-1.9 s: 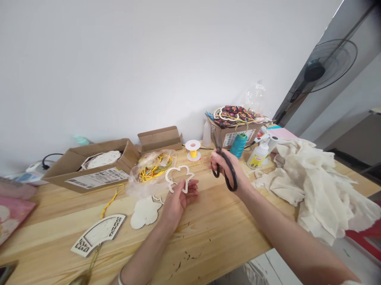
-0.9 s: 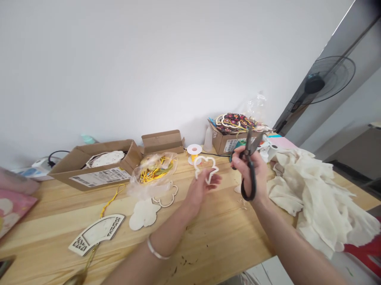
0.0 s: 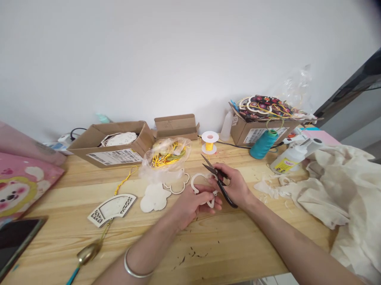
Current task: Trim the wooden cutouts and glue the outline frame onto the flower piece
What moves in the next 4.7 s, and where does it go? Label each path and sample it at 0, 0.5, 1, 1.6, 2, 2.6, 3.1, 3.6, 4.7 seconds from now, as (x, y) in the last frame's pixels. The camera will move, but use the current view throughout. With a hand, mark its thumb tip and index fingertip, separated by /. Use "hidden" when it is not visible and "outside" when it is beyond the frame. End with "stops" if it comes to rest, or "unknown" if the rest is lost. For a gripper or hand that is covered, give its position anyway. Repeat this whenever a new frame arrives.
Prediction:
wooden flower outline frame: (204, 188) (188, 174) (191, 178) (188, 175) (186, 177) (186, 176) (187, 175) (187, 176) (188, 178)
left hand: (216, 195)/(220, 193) (201, 176)/(200, 170) (202, 179)/(202, 174) (199, 176)/(198, 171) (199, 177)/(199, 172) (199, 176)/(199, 171) (199, 176)/(199, 171) (199, 177)/(198, 172) (200, 180)/(199, 174)
right hand: (212, 179)/(210, 169) (217, 181)/(214, 172) (220, 177)/(217, 168) (219, 181)/(214, 172) (218, 180)/(214, 172) (218, 181)/(214, 173) (218, 181)/(214, 173) (219, 181)/(214, 172) (224, 178)/(218, 169)

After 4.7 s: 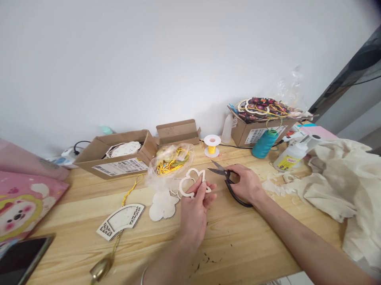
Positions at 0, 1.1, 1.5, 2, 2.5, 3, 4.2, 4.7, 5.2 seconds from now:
black-handled scissors: (230, 176) (229, 174) (237, 168) (247, 160) (272, 153) (265, 157) (242, 172) (238, 177) (241, 175)
wooden flower outline frame: (195, 183) (198, 186) (206, 184) (221, 169) (244, 155) (236, 160) (221, 186) (220, 196) (223, 194)
left hand: (208, 183)/(205, 177) (212, 186)/(211, 180) (219, 189)/(221, 183) (232, 177)/(238, 183) (261, 192)/(264, 192) (247, 175)/(245, 178) (221, 176)/(222, 172) (222, 183)/(224, 186) (225, 182)/(225, 185)
right hand: (229, 180)/(223, 171) (229, 179)/(224, 171) (227, 173)/(222, 161) (234, 171)/(231, 157) (258, 157)/(256, 147) (252, 163)/(250, 152) (231, 184)/(230, 173) (230, 192)/(226, 180) (229, 185)/(227, 176)

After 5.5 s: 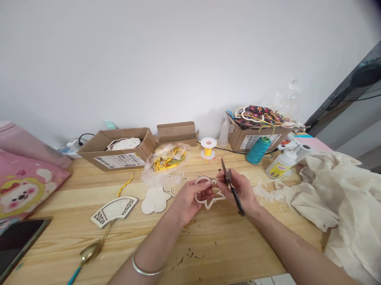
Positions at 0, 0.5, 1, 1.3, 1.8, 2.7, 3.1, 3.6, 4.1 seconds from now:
black-handled scissors: (230, 183) (231, 182) (231, 182) (231, 179) (230, 184) (231, 177) (238, 175) (243, 171) (243, 172)
wooden flower outline frame: (210, 192) (209, 191) (208, 192) (208, 193) (207, 194) (208, 192) (213, 187) (217, 180) (219, 183)
left hand: (211, 183)/(211, 184) (215, 189)/(213, 188) (215, 184)/(212, 189) (214, 187)/(212, 190) (213, 187)/(208, 191) (215, 186)/(213, 192) (214, 186)/(217, 186) (210, 179)/(215, 174) (212, 182)/(215, 177)
right hand: (216, 184)/(216, 180) (219, 183)/(219, 180) (216, 184)/(218, 180) (216, 183)/(219, 178) (215, 186)/(218, 183) (215, 183)/(219, 178) (220, 179)/(225, 174) (228, 173)/(231, 168) (228, 173)/(232, 170)

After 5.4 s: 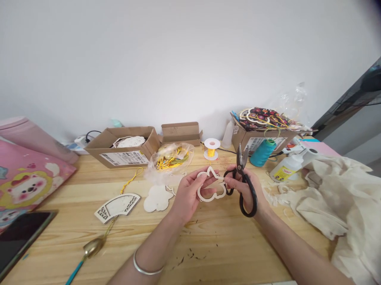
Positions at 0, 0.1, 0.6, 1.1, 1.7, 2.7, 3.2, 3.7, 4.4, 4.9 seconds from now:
black-handled scissors: (240, 173) (239, 173) (234, 176) (233, 177) (237, 174) (239, 178) (237, 184) (241, 178) (239, 174) (234, 175)
wooden flower outline frame: (211, 185) (211, 186) (207, 189) (207, 193) (210, 187) (218, 183) (212, 186) (220, 186) (211, 190) (206, 183)
left hand: (207, 174)/(212, 168) (207, 174)/(212, 169) (209, 176)/(209, 174) (206, 176)/(208, 173) (203, 173)/(207, 169) (212, 177)/(211, 163) (204, 173)/(211, 169) (213, 179)/(210, 162) (211, 180)/(214, 169) (206, 173)/(212, 167)
right hand: (225, 177)/(228, 170) (224, 180)/(227, 171) (220, 184)/(222, 175) (219, 184)/(221, 175) (221, 181)/(225, 171) (224, 177)/(229, 168) (220, 186)/(223, 179) (226, 178)/(226, 174) (224, 176)/(228, 169) (221, 178)/(224, 169)

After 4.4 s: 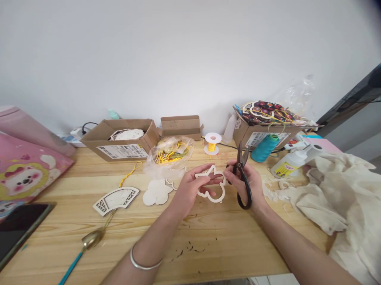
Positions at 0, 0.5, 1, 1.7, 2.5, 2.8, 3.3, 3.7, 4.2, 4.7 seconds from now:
black-handled scissors: (240, 169) (235, 170) (228, 170) (225, 174) (225, 174) (224, 174) (228, 171) (234, 172) (236, 171) (232, 173)
wooden flower outline frame: (211, 184) (207, 177) (203, 177) (204, 178) (204, 176) (204, 176) (206, 177) (213, 182) (226, 191) (227, 196)
left hand: (212, 175)/(214, 163) (206, 168)/(212, 162) (205, 167)/(209, 164) (207, 169)/(208, 166) (206, 168)/(207, 165) (206, 168)/(208, 165) (206, 168)/(209, 165) (213, 174)/(216, 167) (217, 181)/(218, 176) (215, 187)/(218, 190)
right hand: (225, 171)/(229, 164) (222, 172)/(225, 164) (226, 173)/(222, 165) (222, 177)/(219, 169) (224, 178)/(220, 169) (222, 178)/(219, 169) (224, 176)/(220, 165) (220, 178)/(220, 166) (226, 178)/(222, 170) (224, 181)/(221, 174)

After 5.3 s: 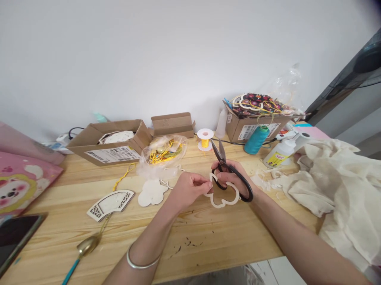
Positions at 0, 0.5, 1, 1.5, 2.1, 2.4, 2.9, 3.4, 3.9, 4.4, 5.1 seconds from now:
black-handled scissors: (224, 165) (225, 165) (224, 167) (223, 169) (235, 163) (223, 168) (226, 166) (224, 168) stops
wooden flower outline frame: (223, 192) (222, 189) (221, 187) (221, 190) (229, 191) (220, 195) (220, 191) (219, 193) (218, 193) (214, 188) (216, 188)
left hand: (212, 184)/(214, 191) (210, 180)/(214, 186) (209, 181)/(213, 190) (204, 181)/(206, 190) (203, 164)/(205, 178) (212, 176)/(207, 190) (208, 172)/(211, 176) (207, 178)/(211, 181) (210, 175)/(210, 182) (213, 172)/(213, 175) (213, 175)/(212, 178)
right hand: (217, 176)/(214, 169) (218, 174)/(215, 167) (216, 175)/(213, 168) (216, 179)/(212, 171) (227, 173)/(223, 164) (216, 179)/(212, 170) (218, 175)/(215, 167) (215, 177)/(213, 168) (213, 178)/(213, 170) (215, 177)/(215, 169) (213, 177)/(216, 168)

